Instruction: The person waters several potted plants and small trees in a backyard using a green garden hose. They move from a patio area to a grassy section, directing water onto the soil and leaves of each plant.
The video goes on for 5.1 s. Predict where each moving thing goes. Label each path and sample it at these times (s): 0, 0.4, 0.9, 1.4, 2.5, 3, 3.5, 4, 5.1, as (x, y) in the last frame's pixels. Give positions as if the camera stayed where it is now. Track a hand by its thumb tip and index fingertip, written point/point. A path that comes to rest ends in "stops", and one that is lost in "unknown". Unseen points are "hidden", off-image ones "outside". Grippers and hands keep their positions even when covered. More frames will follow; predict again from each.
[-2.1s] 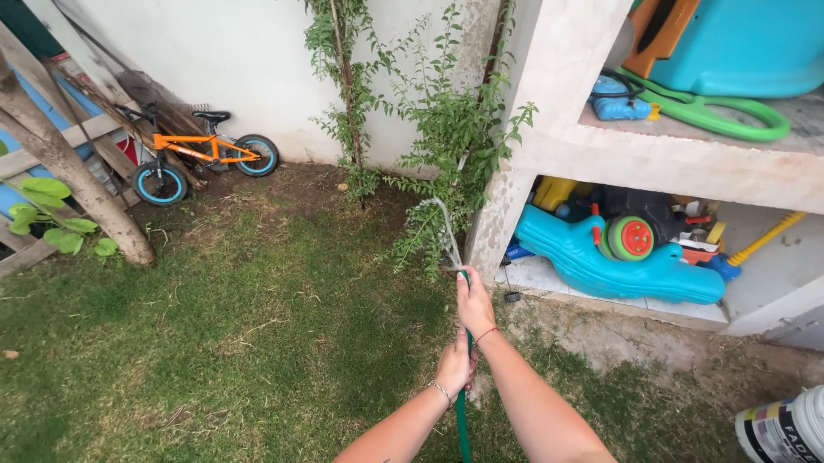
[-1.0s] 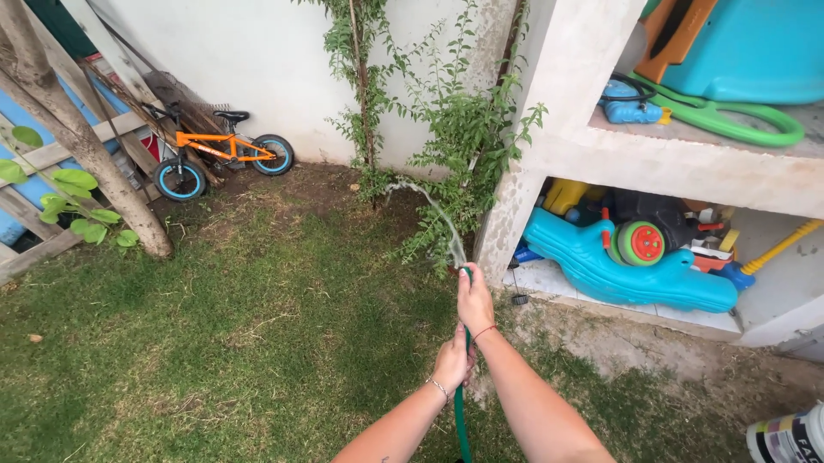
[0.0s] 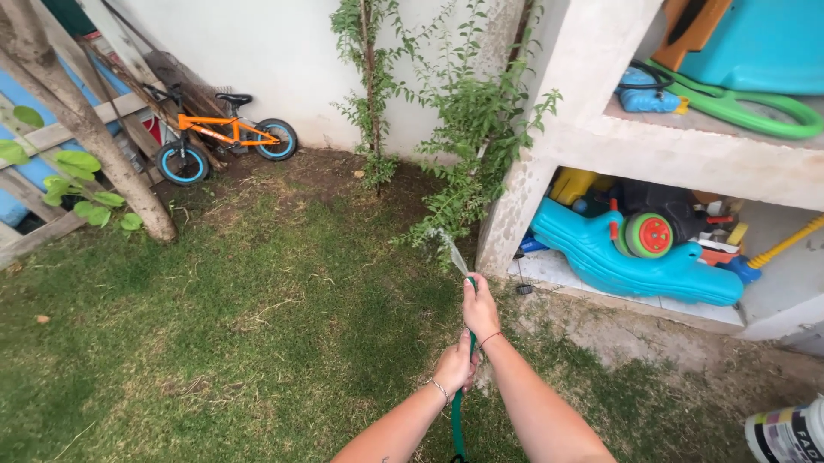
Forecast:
green garden hose: (462, 383) (397, 375) (308, 366) (294, 315) (259, 209) (258, 165) (292, 208) (300, 225) (361, 199)
left hand: (465, 329)/(476, 362) (396, 321)/(408, 354) (316, 300)/(325, 335) (299, 256)/(309, 288) (278, 163)/(279, 192) (277, 115)/(282, 140) (312, 165)/(315, 192) (318, 189)/(320, 212) (359, 194)/(366, 215)
right hand: (468, 280)/(466, 276) (392, 272)/(393, 268) (319, 251)/(323, 245) (300, 209)/(306, 207) (295, 128)/(304, 127) (303, 86)/(311, 86) (328, 135)/(335, 135) (324, 146)/(329, 149) (361, 150)/(363, 152)

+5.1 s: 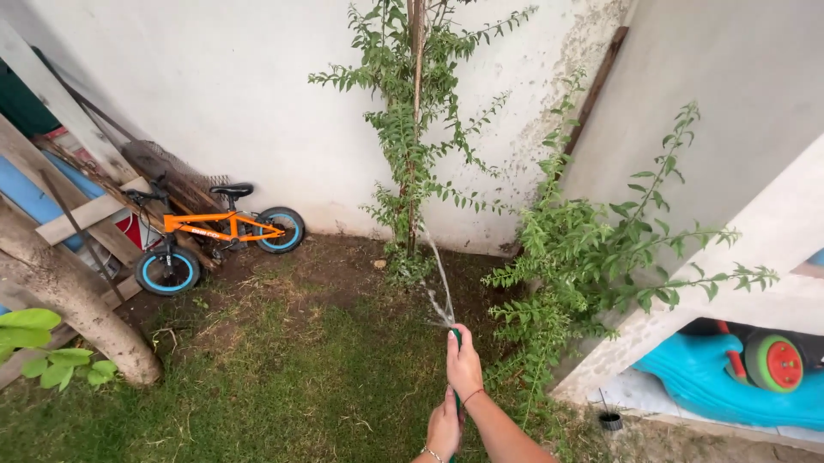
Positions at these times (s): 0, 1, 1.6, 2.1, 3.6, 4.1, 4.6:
green garden hose: (457, 405) (451, 405) (457, 413) (433, 397) (462, 419) (467, 423) (463, 411)
left hand: (447, 387)/(463, 422) (443, 377)/(458, 414) (449, 385)/(463, 422) (427, 363)/(438, 395) (458, 362)/(472, 402) (462, 359)/(478, 401) (453, 335)/(475, 371)
right hand: (452, 334)/(449, 328) (445, 326)/(442, 321) (450, 333)/(447, 329) (434, 315)/(433, 314) (468, 311)/(463, 305) (463, 306)/(457, 300) (456, 281)/(452, 272)

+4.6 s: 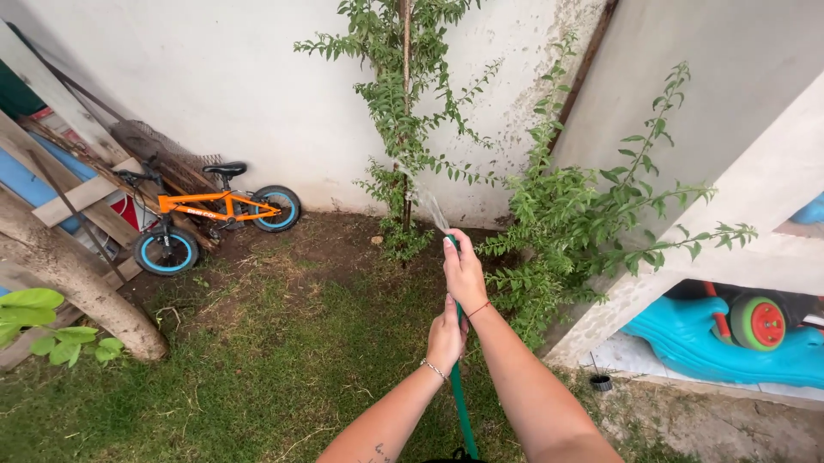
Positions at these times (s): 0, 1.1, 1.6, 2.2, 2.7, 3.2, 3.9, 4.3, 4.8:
green garden hose: (456, 367) (458, 362) (450, 371) (410, 376) (406, 360) (408, 360) (421, 378) (424, 380) (425, 389)
left hand: (446, 297)/(467, 330) (449, 290)/(469, 324) (447, 307)/(466, 341) (409, 305)/(428, 340) (407, 286)/(424, 323) (408, 288)/(427, 323) (430, 311)/(440, 348) (433, 312)/(444, 349) (429, 323)/(444, 358)
right hand: (448, 244)/(444, 235) (451, 236)/(448, 227) (444, 258)/(446, 252) (413, 252)/(416, 242) (420, 230)/(419, 221) (407, 233)/(406, 225) (443, 265)/(443, 262) (450, 265)/(451, 259) (434, 275)/(434, 270)

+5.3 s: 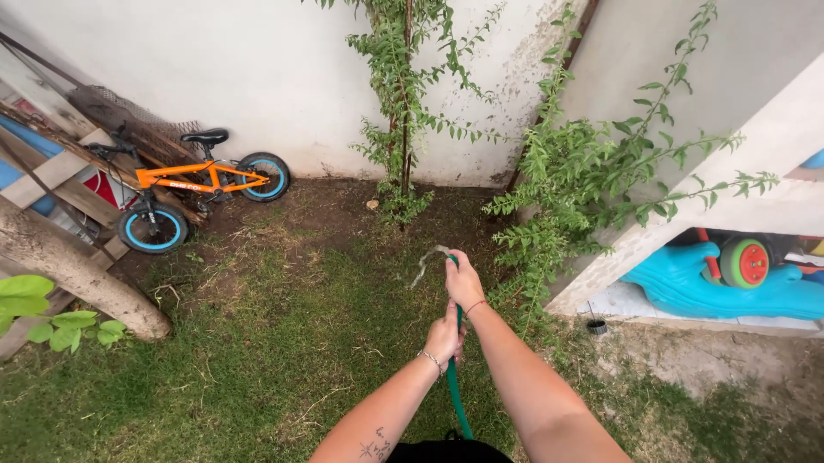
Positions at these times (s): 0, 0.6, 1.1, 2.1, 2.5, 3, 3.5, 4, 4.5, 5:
green garden hose: (452, 363) (462, 386) (517, 403) outside (578, 462) (561, 448) outside outside outside outside
left hand: (450, 302)/(466, 332) (473, 325)/(482, 358) (537, 336)/(542, 375) (590, 384)/(604, 426) (587, 375)/(597, 418) (576, 364)/(583, 405) (575, 398)/(580, 441) (588, 394)/(592, 434) (613, 396)/(619, 437) (657, 413)/(668, 454)
right hand: (447, 260)/(446, 254) (488, 280)/(488, 273) (565, 290)/(564, 280) (609, 329)/(599, 314) (612, 321)/(606, 306) (604, 309)/(600, 294) (593, 346)/(590, 336) (634, 351)/(629, 336) (654, 352)/(646, 338) (690, 355)/(680, 340)

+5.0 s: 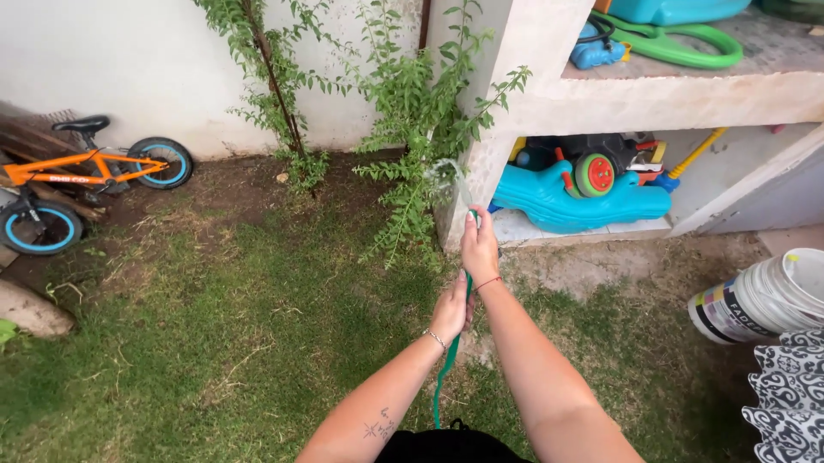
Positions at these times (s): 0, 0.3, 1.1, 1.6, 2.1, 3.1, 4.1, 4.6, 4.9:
green garden hose: (455, 340) (453, 350) (454, 325) (454, 331) (455, 352) (376, 427) outside outside outside
left hand: (460, 274)/(475, 306) (457, 286)/(472, 319) (451, 290)/(461, 322) (451, 297)/(462, 330) (447, 315)/(461, 346) (354, 388)/(382, 416) outside outside outside
right hand: (468, 217)/(467, 210) (472, 221)/(471, 214) (463, 233)/(458, 228) (461, 244)/(459, 241) (455, 262)/(454, 259) (324, 333)/(321, 325) (113, 456)/(113, 445) outside outside

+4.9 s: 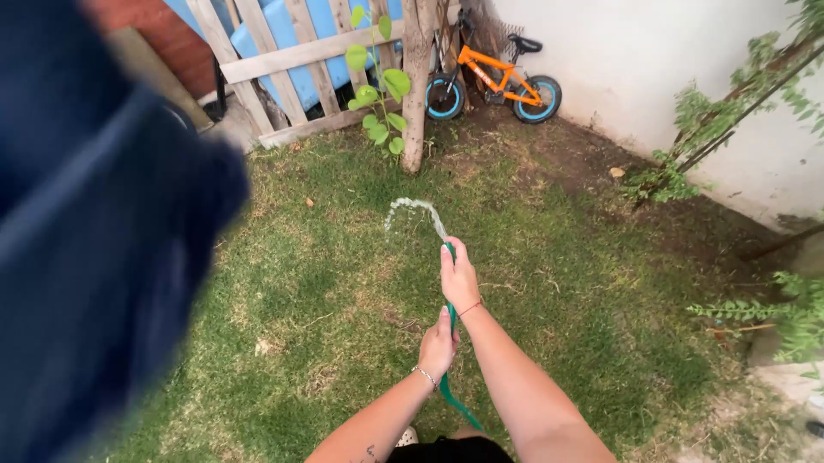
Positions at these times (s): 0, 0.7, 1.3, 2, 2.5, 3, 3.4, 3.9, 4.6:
green garden hose: (452, 341) (435, 281) (391, 256) (290, 187) (298, 151) (303, 187) (303, 191) (302, 187) (311, 188)
left hand: (442, 308)/(457, 343) (424, 258)/(439, 285) (389, 226)/(401, 253) (300, 145)/(308, 175) (315, 110)/(321, 139) (317, 154)/(320, 178) (317, 164)/(320, 188) (311, 159)/(311, 181) (322, 160)/(320, 181)
right hand: (446, 248)/(443, 240) (426, 205)/(423, 202) (387, 175)/(393, 173) (312, 97)/(322, 97) (318, 54)/(328, 53) (324, 107)/(333, 109) (319, 116)/(327, 118) (321, 118)/(326, 121) (339, 121)/(345, 123)

